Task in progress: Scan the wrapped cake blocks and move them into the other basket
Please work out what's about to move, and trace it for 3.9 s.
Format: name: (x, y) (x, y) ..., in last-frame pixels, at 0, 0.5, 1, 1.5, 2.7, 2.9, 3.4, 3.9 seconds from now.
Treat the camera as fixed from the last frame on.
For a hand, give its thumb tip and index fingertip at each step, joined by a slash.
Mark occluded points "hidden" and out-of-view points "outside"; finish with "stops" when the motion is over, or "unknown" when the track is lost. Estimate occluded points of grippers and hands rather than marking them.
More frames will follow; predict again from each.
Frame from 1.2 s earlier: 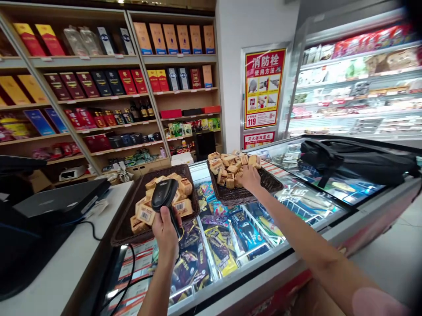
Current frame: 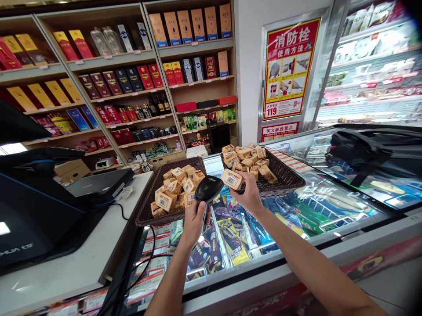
black handheld barcode scanner: (208, 190) (182, 185) (147, 190) (166, 184) (186, 185) (192, 186) (210, 192) (146, 202)
wrapped tan cake block: (231, 179) (229, 181) (178, 190) hidden hidden hidden hidden hidden
wrapped tan cake block: (268, 174) (268, 174) (268, 174) (268, 169) (241, 176) (239, 174) (232, 177) (202, 186)
left hand: (204, 201)/(209, 211) (180, 196)/(187, 203) (150, 200)/(163, 203) (166, 194)/(176, 197) (186, 198)/(192, 202) (191, 198)/(196, 204) (200, 202)/(212, 207) (134, 207)/(158, 210)
right hand: (232, 186)/(237, 172) (229, 188)/(232, 176) (172, 197)/(176, 187) (254, 169)/(260, 165) (245, 172)/(245, 167) (241, 178)/(245, 165) (230, 187)/(236, 171) (205, 194)/(208, 178)

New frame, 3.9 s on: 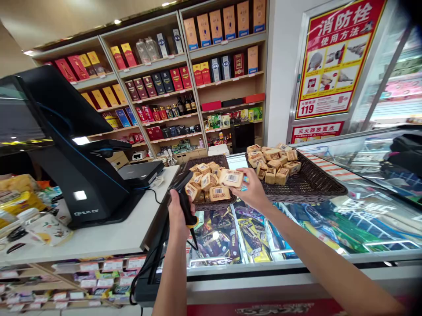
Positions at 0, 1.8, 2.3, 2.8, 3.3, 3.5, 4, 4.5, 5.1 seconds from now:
black handheld barcode scanner: (181, 186) (215, 174) (224, 177) (233, 179) (233, 179) (207, 174) (205, 174) (211, 174) (216, 175)
wrapped tan cake block: hidden hidden (267, 172) (263, 174) (262, 173) (246, 171) (226, 173) hidden hidden
wrapped tan cake block: hidden hidden hidden hidden hidden (272, 174) (272, 174) (275, 174) (267, 166)
left hand: (174, 189)/(190, 195) (212, 179)/(221, 189) (220, 183)/(228, 193) (224, 183)/(235, 191) (224, 185)/(235, 194) (204, 182)/(216, 188) (202, 181)/(214, 188) (208, 181)/(219, 188) (213, 182)/(222, 192)

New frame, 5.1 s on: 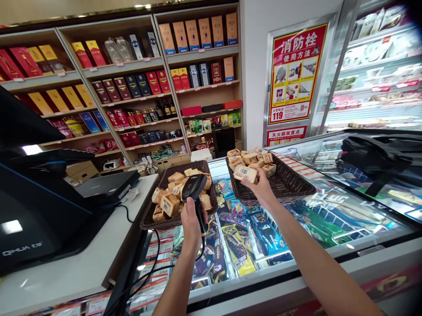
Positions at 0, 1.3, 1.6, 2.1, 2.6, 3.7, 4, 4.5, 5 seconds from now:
black handheld barcode scanner: (194, 188) (180, 189) (176, 190) (184, 187) (189, 188) (229, 197) (222, 195) (177, 189) (183, 187)
wrapped tan cake block: (245, 174) (209, 173) (193, 176) hidden hidden hidden hidden hidden hidden
wrapped tan cake block: hidden (249, 181) (249, 181) (247, 177) (252, 170) (256, 179) (252, 182) (200, 173) hidden
left hand: (189, 197)/(201, 205) (178, 202)/(193, 205) (172, 201)/(188, 203) (181, 200)/(196, 203) (186, 199)/(200, 204) (222, 210)/(228, 221) (217, 206)/(222, 216) (176, 200)/(189, 203) (182, 198)/(193, 200)
right hand: (244, 178)/(249, 167) (207, 180)/(213, 169) (193, 175)/(198, 163) (247, 187)/(246, 178) (246, 179)/(252, 167) (247, 184)/(253, 173) (247, 187)/(253, 175) (200, 182)/(205, 169) (239, 168)/(240, 161)

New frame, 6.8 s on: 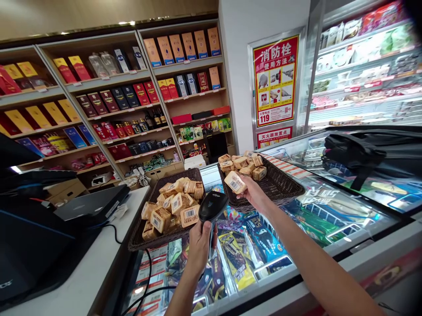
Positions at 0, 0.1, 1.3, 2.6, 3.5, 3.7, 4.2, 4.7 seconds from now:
black handheld barcode scanner: (213, 206) (212, 205) (155, 210) (205, 203) (183, 202) (161, 209) (157, 211) (161, 210)
wrapped tan cake block: (227, 166) (227, 166) (223, 163) (234, 185) (226, 189) (212, 186) (191, 185) hidden
left hand: (209, 220)/(216, 232) (207, 219)/(215, 230) (154, 222)/(172, 221) (196, 215)/(208, 226) (177, 219)/(196, 218) (158, 229)/(179, 220) (154, 226)/(175, 218) (158, 222)/(178, 218)
right hand: (240, 176)/(237, 179) (239, 177)/(237, 180) (219, 168)/(218, 162) (240, 183)/(236, 174) (224, 194)/(226, 176) (205, 193)/(209, 178) (189, 184)/(189, 178) (227, 174)/(226, 163)

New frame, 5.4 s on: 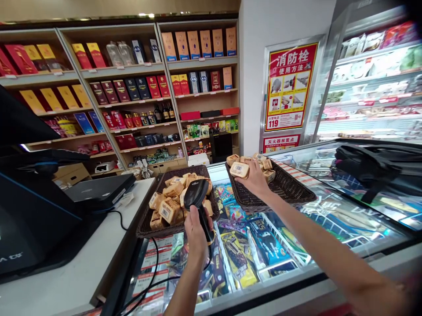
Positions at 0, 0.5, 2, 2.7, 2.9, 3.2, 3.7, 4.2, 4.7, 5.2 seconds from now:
black handheld barcode scanner: (196, 194) (216, 197) (180, 194) (185, 193) (188, 192) (199, 193) (219, 196) (216, 196) (134, 218) (136, 216)
wrapped tan cake block: (239, 169) (244, 186) (214, 195) hidden hidden hidden hidden hidden hidden hidden
wrapped tan cake block: hidden hidden hidden (256, 172) (251, 169) (248, 174) (246, 180) (245, 183) (175, 178) (161, 188)
left hand: (192, 206)/(206, 213) (211, 209)/(220, 216) (176, 209)/(192, 208) (183, 204)/(196, 205) (186, 205)/(198, 206) (197, 204)/(208, 209) (213, 207)/(221, 218) (209, 208)/(216, 218) (137, 228)/(158, 222) (137, 229)/(160, 221)
right hand: (236, 178)/(242, 164) (243, 191)/(247, 180) (215, 200)/(215, 186) (252, 179)/(253, 170) (250, 178)/(251, 171) (250, 176)/(255, 170) (242, 189)/(248, 175) (240, 192)/(246, 178) (171, 184)/(181, 174) (162, 189)/(168, 186)

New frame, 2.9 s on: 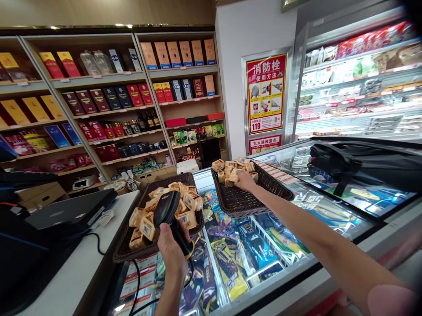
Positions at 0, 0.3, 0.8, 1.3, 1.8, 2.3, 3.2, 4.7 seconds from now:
black handheld barcode scanner: (167, 209) (179, 209) (200, 210) (197, 211) (104, 247) (107, 244) (163, 211) (149, 219)
wrapped tan cake block: (236, 176) (231, 182) (229, 188) (228, 192) (157, 193) (144, 204) hidden hidden
wrapped tan cake block: hidden hidden hidden hidden (229, 190) (229, 190) (239, 180) (187, 196)
left hand: (163, 225)/(180, 222) (175, 222)/(190, 225) (193, 223)/(204, 232) (188, 225)/(199, 234) (107, 259)/(135, 246) (108, 260)/(138, 245) (162, 224)/(177, 222) (149, 233)/(169, 231)
right hand: (236, 184)/(236, 177) (232, 184)/(237, 177) (225, 198)/(231, 183) (223, 202)/(230, 186) (153, 200)/(164, 187) (144, 206)/(151, 201) (234, 187)/(235, 179) (194, 203)/(197, 184)

